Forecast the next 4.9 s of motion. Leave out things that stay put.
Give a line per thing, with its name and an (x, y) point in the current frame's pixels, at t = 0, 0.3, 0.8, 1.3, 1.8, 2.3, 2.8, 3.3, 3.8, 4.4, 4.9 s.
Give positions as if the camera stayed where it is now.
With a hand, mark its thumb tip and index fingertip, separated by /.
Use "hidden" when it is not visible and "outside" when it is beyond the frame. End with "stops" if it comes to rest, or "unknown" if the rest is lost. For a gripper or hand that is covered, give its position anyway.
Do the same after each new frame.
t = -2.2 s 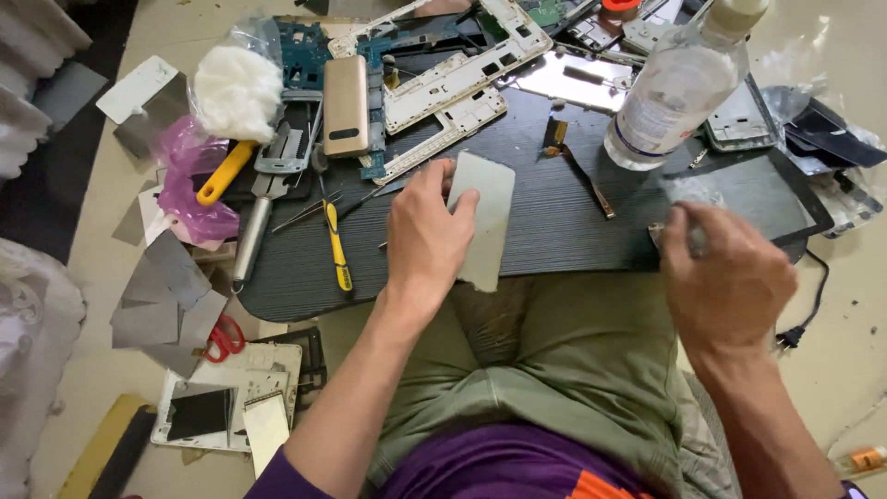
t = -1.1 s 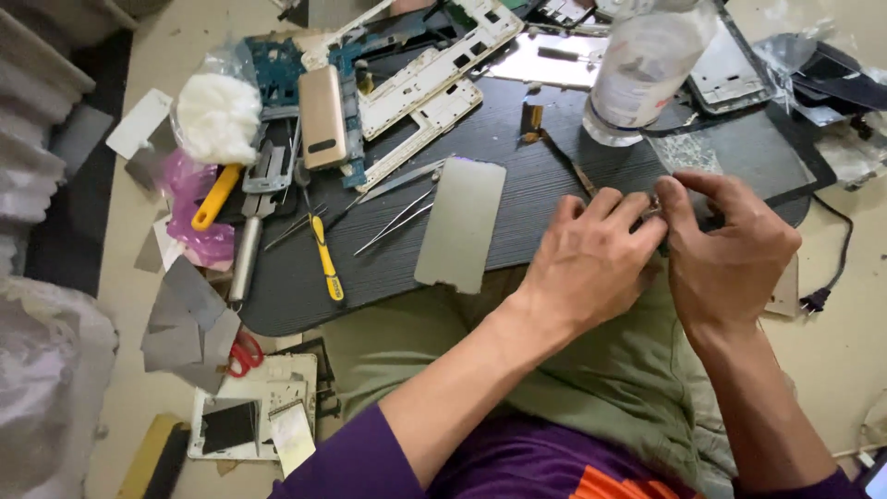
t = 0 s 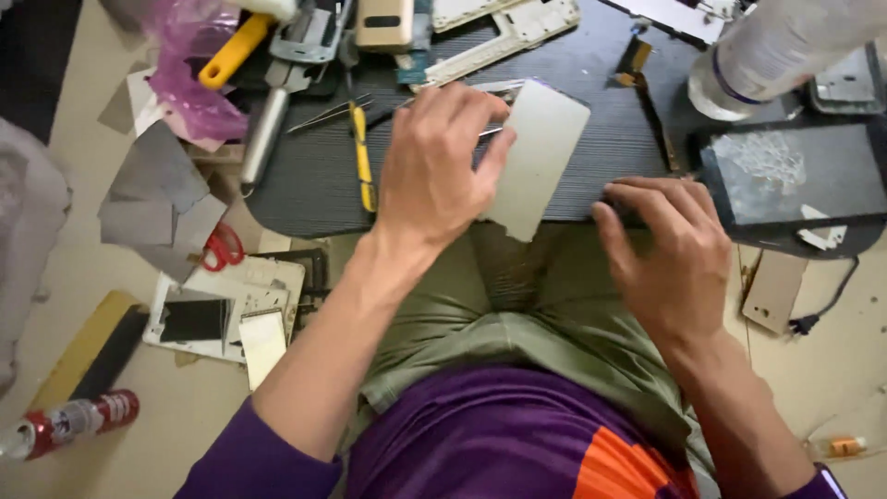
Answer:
silver phone screen panel: (535, 158) (535, 158) (535, 158) (541, 135) (552, 136) stops
clear plastic bottle: (776, 49) (776, 49) (776, 49) (776, 49) (776, 49) (776, 49) outside outside outside (874, 18) (833, 0)
left hand: (507, 132)/(502, 111) (500, 155)/(497, 140) (502, 137)/(497, 132) (521, 148)/(498, 128) (526, 145)/(507, 124) (519, 146)/(507, 120) stops
right hand: (601, 208)/(612, 190) (586, 200)/(600, 169) (484, 267)/(509, 248) (511, 266)/(521, 267) (630, 206)/(682, 137) (620, 187)/(621, 164) (722, 61)/(878, 15) (869, 77)/outside (859, 91)/outside (753, 80)/(848, 56) (728, 73)/(815, 40)

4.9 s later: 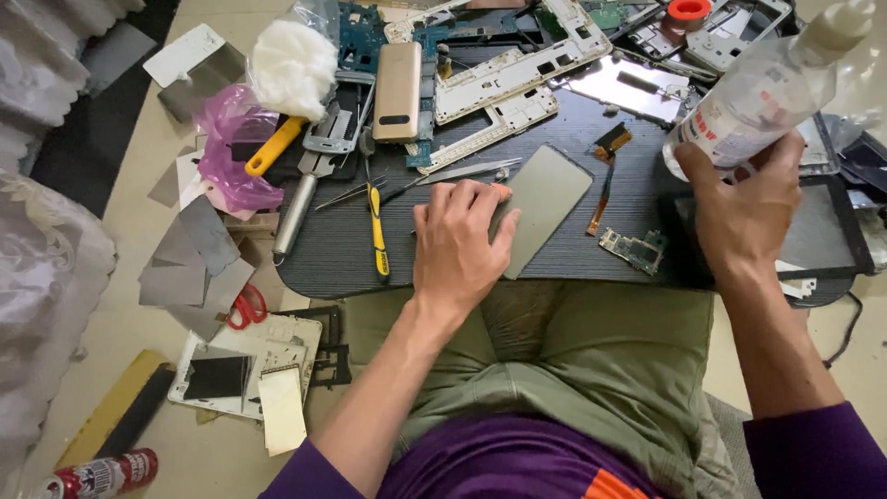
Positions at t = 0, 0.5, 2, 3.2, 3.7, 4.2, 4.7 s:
silver phone screen panel: (543, 208) (544, 212) (642, 85) (630, 110) stops
gold keypad phone: (398, 91) (398, 91) (397, 86) (514, 189) (535, 180) (560, 185) (562, 183)
curved metal tweezers: hidden hidden (450, 215) (450, 215) (450, 215) (470, 203) (491, 199)
left hand: (512, 215)/(505, 195) (534, 226)/(509, 188) (415, 118)/(380, 103) (499, 205)/(508, 199) (530, 225)/(521, 196) (463, 213)/(462, 198) (485, 177)/(473, 164)
right hand: (686, 154)/(752, 130) (658, 190)/(716, 157) (629, 105)/(646, 102) (534, 196)/(544, 191) (514, 190)/(538, 193) (569, 183)/(548, 169) (570, 181)/(551, 167)

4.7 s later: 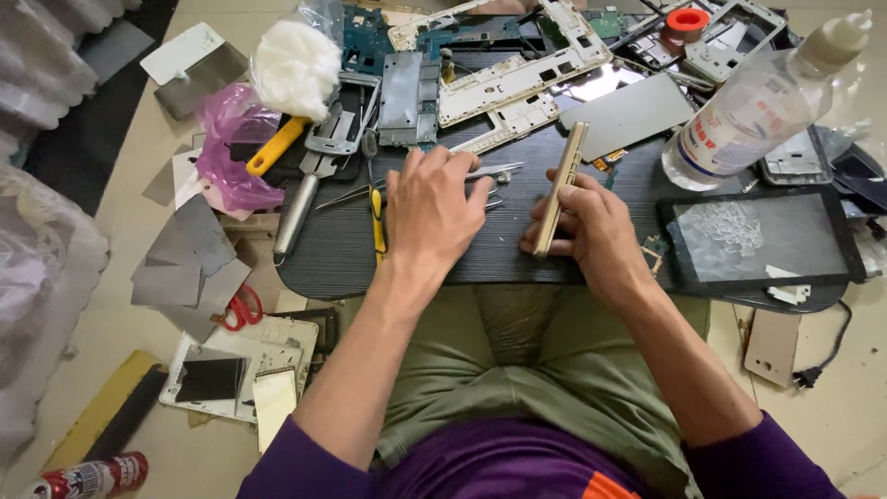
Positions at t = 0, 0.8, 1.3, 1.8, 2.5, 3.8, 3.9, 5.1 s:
gold keypad phone: (560, 189) (563, 193) (563, 191) (560, 192) (561, 198) (566, 194) (566, 195) (580, 185)
curved metal tweezers: (489, 202) (486, 219) (495, 220) (499, 224) (510, 211) stops
left hand: (484, 180)/(472, 168) (501, 221)/(500, 212) (501, 222)/(506, 215) (508, 228)/(511, 214) (518, 223)/(518, 219) (527, 220)/(523, 207) (526, 220)/(523, 207) (547, 220)/(546, 217)
right hand: (568, 187)/(549, 172) (545, 192)/(562, 176) (550, 191)/(565, 172) (549, 196)/(565, 168) (558, 191)/(553, 176) (564, 193)/(558, 169) (566, 193)/(559, 169) (576, 183)/(572, 159)

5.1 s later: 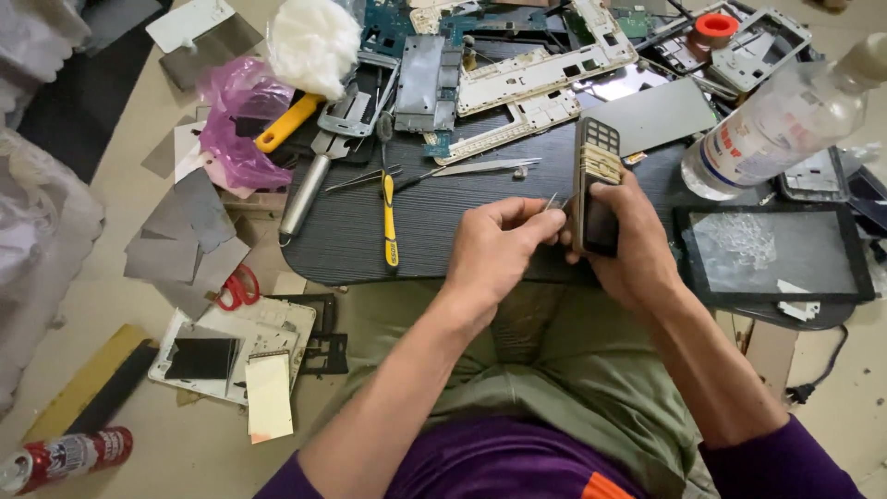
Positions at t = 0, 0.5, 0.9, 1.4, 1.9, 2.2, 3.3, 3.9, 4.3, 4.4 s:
gold keypad phone: (597, 186) (594, 188) (593, 190) (601, 187) (541, 189) (552, 202) (555, 207) (560, 205) (559, 228) (560, 226)
curved metal tweezers: (543, 211) (495, 199) (481, 203) stops
left hand: (565, 219)/(563, 216) (497, 204)/(491, 187) (422, 180)/(429, 169) (461, 185)/(463, 174) (556, 228)/(539, 209) (555, 248)/(531, 216) (541, 254)/(528, 239) (541, 243)/(533, 243) (451, 161)/(446, 160) (418, 151)/(412, 146)
right hand: (594, 183)/(590, 159) (567, 193)/(584, 169) (569, 192)/(586, 173) (598, 179)/(580, 168) (549, 184)/(528, 185) (553, 216)/(527, 194) (603, 177)/(544, 179) (600, 172)/(557, 175) (585, 174)/(554, 184) (586, 173)/(553, 182)

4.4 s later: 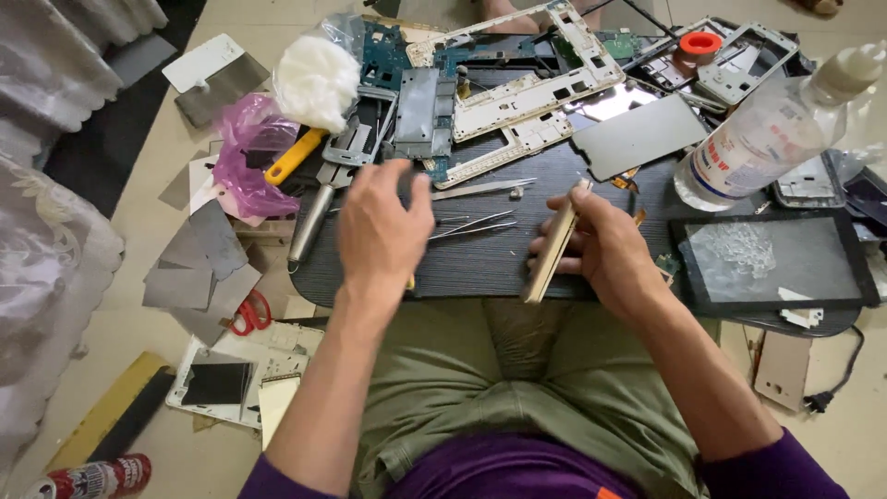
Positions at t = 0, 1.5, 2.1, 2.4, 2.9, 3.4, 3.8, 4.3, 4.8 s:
gold keypad phone: (557, 241) (552, 239) (552, 239) (552, 239) (554, 238) (564, 233) (558, 246) (555, 261) (572, 298)
silver phone frame: (360, 128) (372, 133) (370, 138) (372, 138) (370, 140) stops
left hand: (415, 175)/(410, 170) (389, 171)/(386, 151) (391, 191)/(387, 173) (395, 190)/(389, 173) (404, 190)/(394, 171) (562, 255)/(542, 250) (558, 275)/(534, 260) (550, 288)/(530, 283) (527, 271)/(529, 277)
right hand: (579, 189)/(549, 199) (574, 186)/(547, 198) (575, 185)/(547, 198) (576, 185)/(548, 198) (584, 180)/(565, 186) (597, 186)/(585, 177) (607, 213)/(584, 203) (616, 246)/(586, 226) (568, 239)/(565, 222)

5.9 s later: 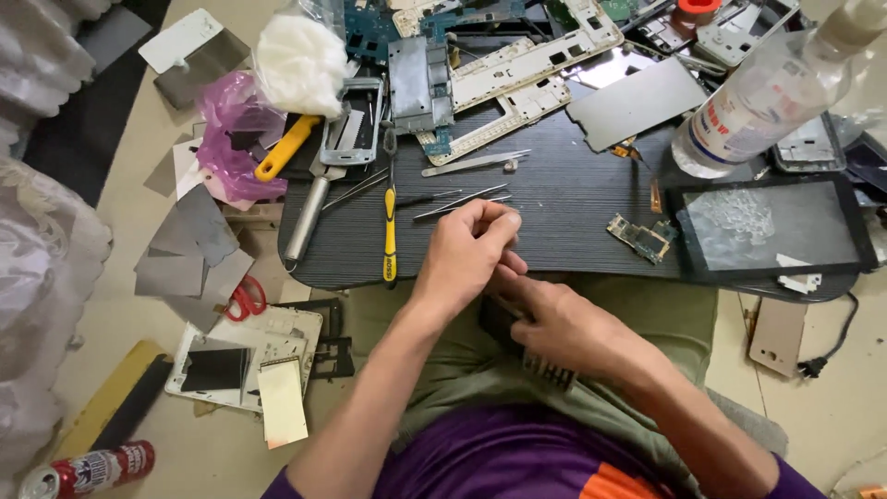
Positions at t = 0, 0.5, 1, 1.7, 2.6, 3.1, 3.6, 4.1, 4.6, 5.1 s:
gold keypad phone: (527, 340) (568, 223) (535, 189) (543, 195) (594, 199) (588, 201) (589, 204) (587, 204) (591, 205) (584, 206)
curved metal tweezers: (460, 202) (460, 202) (460, 202) (460, 202) (480, 198) (490, 196) (534, 204) (542, 205) (547, 210) (533, 216)
left hand: (523, 227)/(526, 229) (533, 205)/(501, 187) (513, 198)/(520, 200) (535, 208)/(537, 205) (484, 211)/(481, 187) (483, 206)/(485, 195) (543, 204)/(533, 231) (553, 209)/(542, 237) (551, 212)/(539, 236) (549, 218)/(524, 227)
right hand: (530, 335)/(485, 274) (595, 223)/(580, 154) (543, 200)/(548, 150) (550, 188)/(546, 169) (606, 138)/(588, 165) (604, 143)/(588, 161) (602, 145)/(581, 162) (600, 144)/(580, 163) (609, 155)/(592, 167) (583, 162)/(598, 146)

